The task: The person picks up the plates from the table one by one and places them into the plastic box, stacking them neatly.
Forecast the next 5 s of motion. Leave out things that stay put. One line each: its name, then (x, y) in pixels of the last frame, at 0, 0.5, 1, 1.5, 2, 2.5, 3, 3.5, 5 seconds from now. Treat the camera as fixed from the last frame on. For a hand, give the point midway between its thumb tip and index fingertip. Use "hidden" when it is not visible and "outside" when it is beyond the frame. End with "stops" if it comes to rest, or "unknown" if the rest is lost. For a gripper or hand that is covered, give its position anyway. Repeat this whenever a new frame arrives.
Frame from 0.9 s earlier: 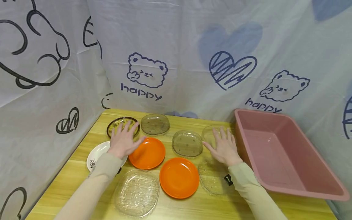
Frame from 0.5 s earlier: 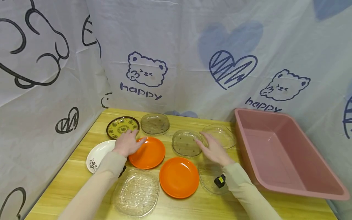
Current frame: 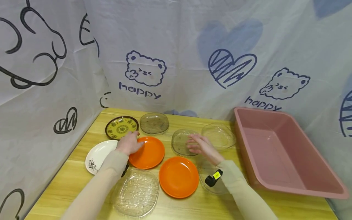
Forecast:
orange plate: (146, 153) (147, 152) (149, 154) (149, 154) (149, 151) (156, 143) (172, 142) (183, 139) (197, 135)
left hand: (142, 136) (145, 138) (145, 142) (146, 139) (146, 135) (151, 130) (163, 129) (170, 128) (184, 128)
right hand: (188, 134) (188, 137) (187, 137) (186, 137) (187, 137) (189, 136) (194, 135) (196, 135) (202, 134)

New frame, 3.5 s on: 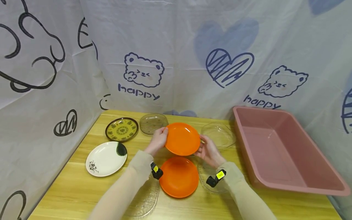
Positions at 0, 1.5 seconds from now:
orange plate: (182, 139) (196, 135)
left hand: (169, 128) (183, 128)

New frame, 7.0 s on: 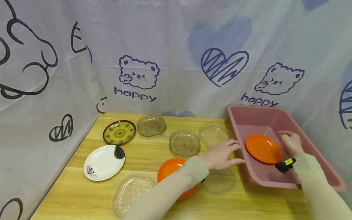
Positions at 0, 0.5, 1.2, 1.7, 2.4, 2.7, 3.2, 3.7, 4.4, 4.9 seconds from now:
orange plate: (173, 173) (173, 173) (173, 173) (175, 180) (176, 179) (176, 179) (175, 176) (176, 172) (178, 167) (182, 152)
left hand: (239, 152) (201, 142) (172, 155) (167, 161) (169, 164) (168, 161) (170, 156) (173, 154) (173, 149) (172, 138)
right hand: (273, 133) (248, 114) (212, 114) (193, 129) (189, 139) (188, 139) (188, 138) (189, 141) (194, 142) (197, 138)

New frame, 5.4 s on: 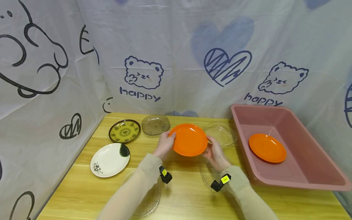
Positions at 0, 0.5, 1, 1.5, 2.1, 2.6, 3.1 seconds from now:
orange plate: (188, 140) (191, 138) (194, 138) (196, 138) (199, 136) (204, 131) (218, 122)
left hand: (176, 131) (177, 131) (180, 133) (183, 131) (181, 129) (185, 124) (194, 123)
right hand: (202, 135) (200, 133) (201, 136) (202, 136) (205, 134) (211, 130) (224, 122)

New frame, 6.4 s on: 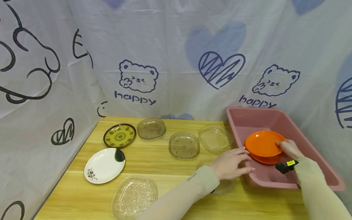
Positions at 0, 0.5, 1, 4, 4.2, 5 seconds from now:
left hand: (248, 162) (248, 162) (248, 162) (248, 161) (248, 161) (218, 144)

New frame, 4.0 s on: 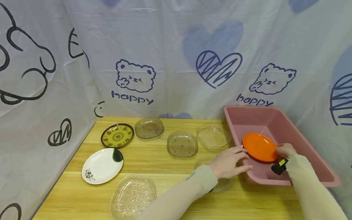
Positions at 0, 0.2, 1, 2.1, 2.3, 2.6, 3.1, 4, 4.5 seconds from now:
white plate with green patch: (102, 166) (102, 166) (102, 166) (102, 166) (102, 166) (102, 166) (105, 167) (112, 167) (122, 166)
left hand: (245, 159) (245, 159) (216, 143) (140, 135) (126, 138) (110, 144) (102, 154) (109, 155) (118, 155)

